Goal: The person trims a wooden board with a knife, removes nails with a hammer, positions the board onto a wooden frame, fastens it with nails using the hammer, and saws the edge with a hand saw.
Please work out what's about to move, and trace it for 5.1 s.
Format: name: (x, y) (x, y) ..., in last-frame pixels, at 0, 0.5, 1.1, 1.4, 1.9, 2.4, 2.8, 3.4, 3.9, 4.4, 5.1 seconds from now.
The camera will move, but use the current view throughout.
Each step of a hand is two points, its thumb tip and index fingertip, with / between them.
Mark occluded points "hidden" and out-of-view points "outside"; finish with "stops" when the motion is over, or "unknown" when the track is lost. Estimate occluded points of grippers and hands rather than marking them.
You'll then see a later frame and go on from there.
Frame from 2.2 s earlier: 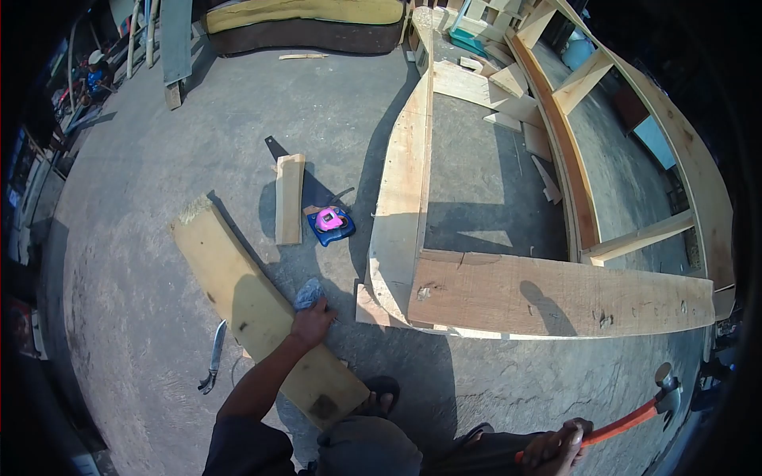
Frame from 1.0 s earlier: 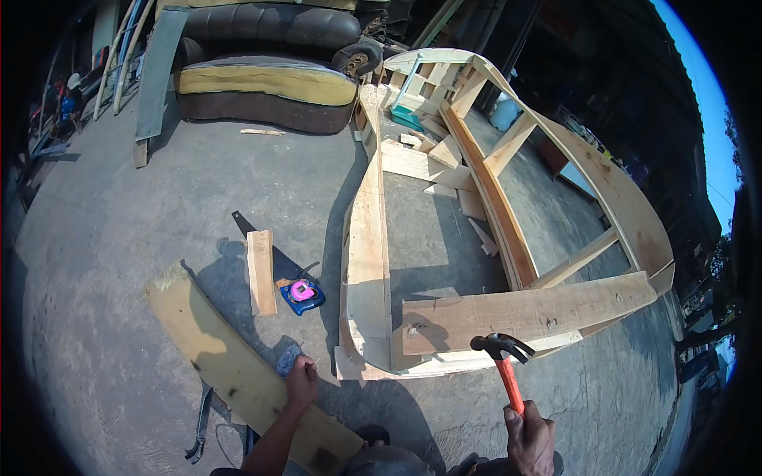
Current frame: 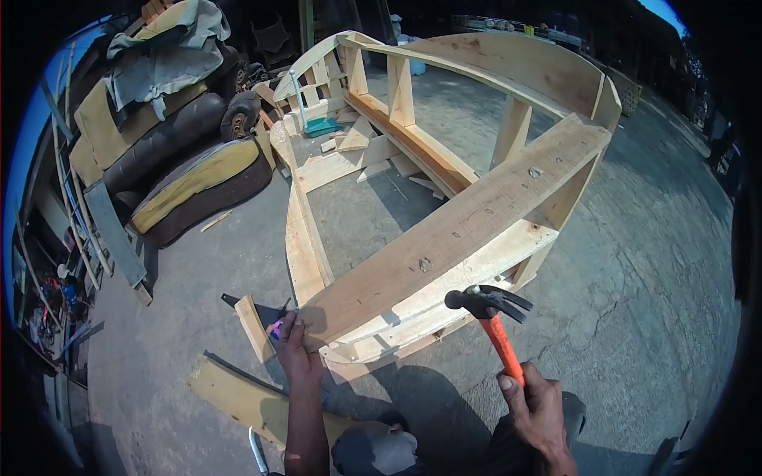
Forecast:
claw hammer with orange handle: (499, 337) (553, 329) (607, 317) (598, 312) (607, 277) (650, 146) (631, 123) (622, 135) (680, 81) (622, 153) (630, 124)
left hand: (298, 321)/(295, 311) (380, 219)/(367, 195) (595, 110)/(589, 105) (582, 109)/(578, 103) (590, 117)/(585, 114) (591, 120)/(585, 116) (592, 122)/(587, 116) (548, 145)/(530, 143) (545, 142)/(530, 146) stops
right hand: (504, 378)/(509, 382) (563, 380)/(563, 365) (618, 365)/(608, 363) (618, 353)/(602, 352) (609, 307)/(605, 308) (661, 186)/(659, 186) (647, 162)/(653, 172) (641, 169)/(652, 181) (680, 116)/(675, 138) (631, 184)/(640, 202) (643, 157)/(648, 179)

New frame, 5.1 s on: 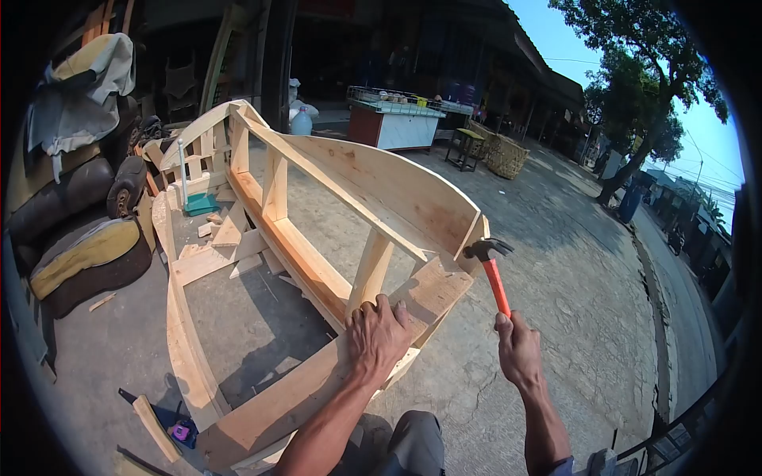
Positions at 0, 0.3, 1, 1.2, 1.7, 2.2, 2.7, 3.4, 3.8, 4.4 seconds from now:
claw hammer with orange handle: (494, 278) (496, 273) (474, 290) (514, 249) (490, 348) (488, 425) (444, 445) outside outside outside
clear plastic bag of nails: hidden hidden hidden hidden outside outside outside outside outside (200, 474)
left hand: (399, 304)/(382, 305) (401, 295)/(383, 297) (397, 307)/(379, 304) (397, 304)/(378, 302) (392, 303)/(378, 304) (312, 335)/(296, 353) (270, 383)/(256, 373) outside (206, 467)/(204, 466) (201, 451)/(200, 446)
right hand: (500, 317)/(505, 329) (504, 311)/(511, 321) (488, 313)/(496, 325) (509, 295)/(502, 309) (476, 378)/(459, 390) (488, 458)/(471, 462) outside outside outside outside

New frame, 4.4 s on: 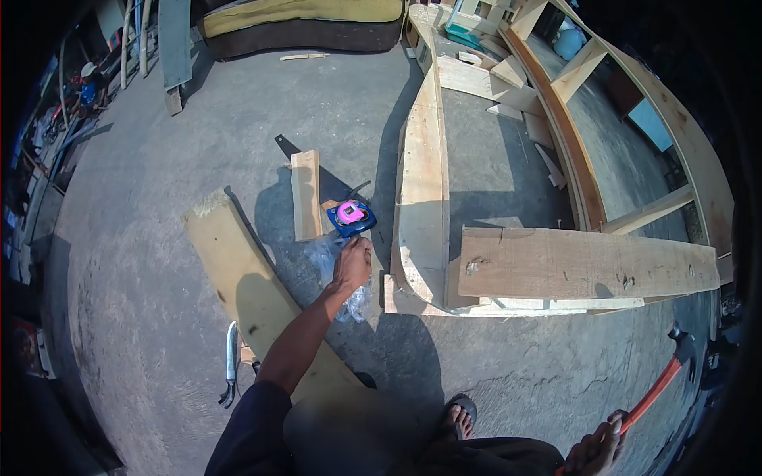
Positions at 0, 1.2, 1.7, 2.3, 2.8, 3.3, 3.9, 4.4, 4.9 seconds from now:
claw hammer with orange handle: (657, 387) (654, 400) (645, 379) (651, 386) (609, 365) (610, 360) (582, 343) (580, 317) (558, 304)
steel nail: hidden hidden (488, 219) (501, 255) (497, 297) (498, 275) (500, 268) stops
left hand: (365, 250)/(368, 244) (373, 259)/(369, 255) (499, 228)/(494, 215) (510, 265)/(504, 253) (504, 294)/(501, 280) (505, 265)/(501, 250) (504, 270)/(503, 256) stops
right hand: (613, 422)/(595, 451) (605, 437)/(594, 451) (610, 417)/(604, 417) (609, 431)/(599, 428) (566, 418)/(564, 410) (567, 415)/(565, 406) (572, 402)/(576, 377) (568, 377)/(573, 358) (564, 367)/(568, 358)

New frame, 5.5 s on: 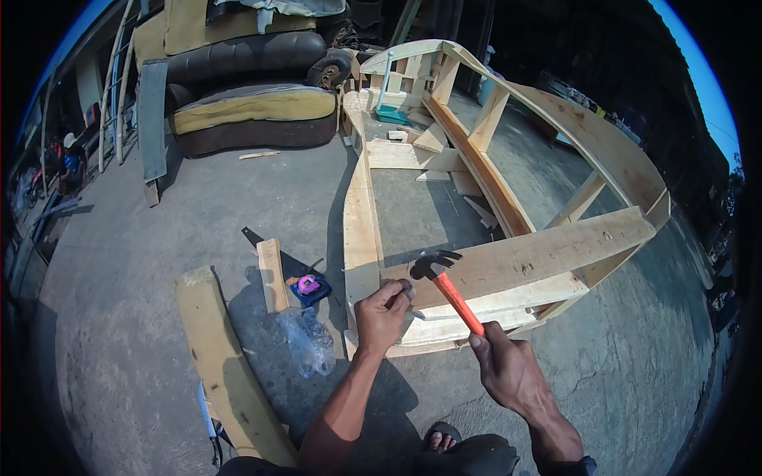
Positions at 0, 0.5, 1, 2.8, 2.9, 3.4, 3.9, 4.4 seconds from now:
claw hammer with orange handle: (451, 293) (479, 312) (477, 295) (440, 309) (440, 300) (718, 239) (433, 323) (472, 263)
left hand: (403, 287)/(402, 281) (397, 265)/(399, 268) (392, 264)/(399, 272) (391, 262)/(399, 272) stops
right hand: (478, 337)/(485, 335) (487, 357)/(486, 360) (474, 347)/(473, 344) (462, 353)/(481, 352) (469, 337)/(489, 345) (582, 313)/(537, 337) (478, 362)/(486, 363) (488, 329)/(494, 343)

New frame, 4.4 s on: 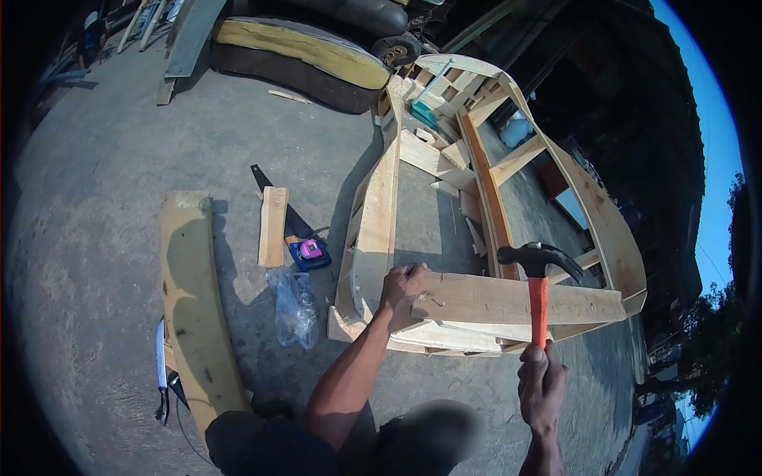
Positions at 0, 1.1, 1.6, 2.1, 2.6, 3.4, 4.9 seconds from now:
claw hammer with orange handle: (538, 297) (588, 351) (464, 329) (521, 366) (500, 382) (499, 382) (474, 386)
clear plastic bag of nails: (294, 309) (294, 309) (294, 309) (293, 303) (295, 298) stops
left hand: (421, 261)/(424, 268) (424, 264)/(426, 275) (422, 261)/(419, 272) (300, 327)/(297, 324) (301, 318)/(294, 313) (296, 307)/(295, 300) (304, 306)/(300, 302)
right hand: (543, 350)/(530, 361) (503, 349)/(504, 354) (472, 372)/(478, 379) (520, 404)/(500, 405) (493, 420)/(496, 409) (507, 412)/(509, 414) (497, 419)/(504, 407)

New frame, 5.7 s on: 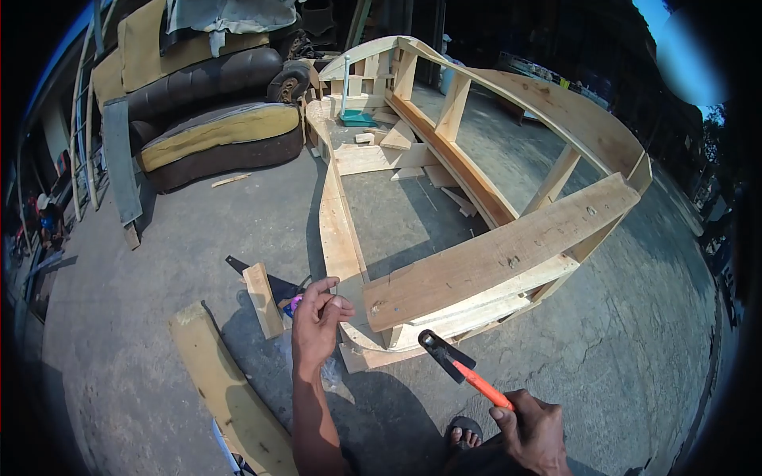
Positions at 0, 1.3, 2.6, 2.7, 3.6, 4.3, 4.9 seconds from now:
claw hammer with orange handle: (470, 376) (413, 277) (480, 258) (474, 265) (412, 275) (556, 222) (630, 122)
steel nail: (337, 303) (385, 277) (394, 278) stops
left hand: (335, 297)/(338, 291) (384, 277)/(384, 273) (383, 284)/(387, 274) (388, 282)/(390, 275) (359, 274)/(369, 266) (347, 278)/(352, 269) (343, 282)/(347, 273)
right hand: (493, 406)/(504, 402) (451, 305)/(461, 304) (522, 302)/(504, 302) (507, 309)/(495, 306) (447, 308)/(457, 306) (504, 307)/(493, 299) (481, 267)/(476, 299)

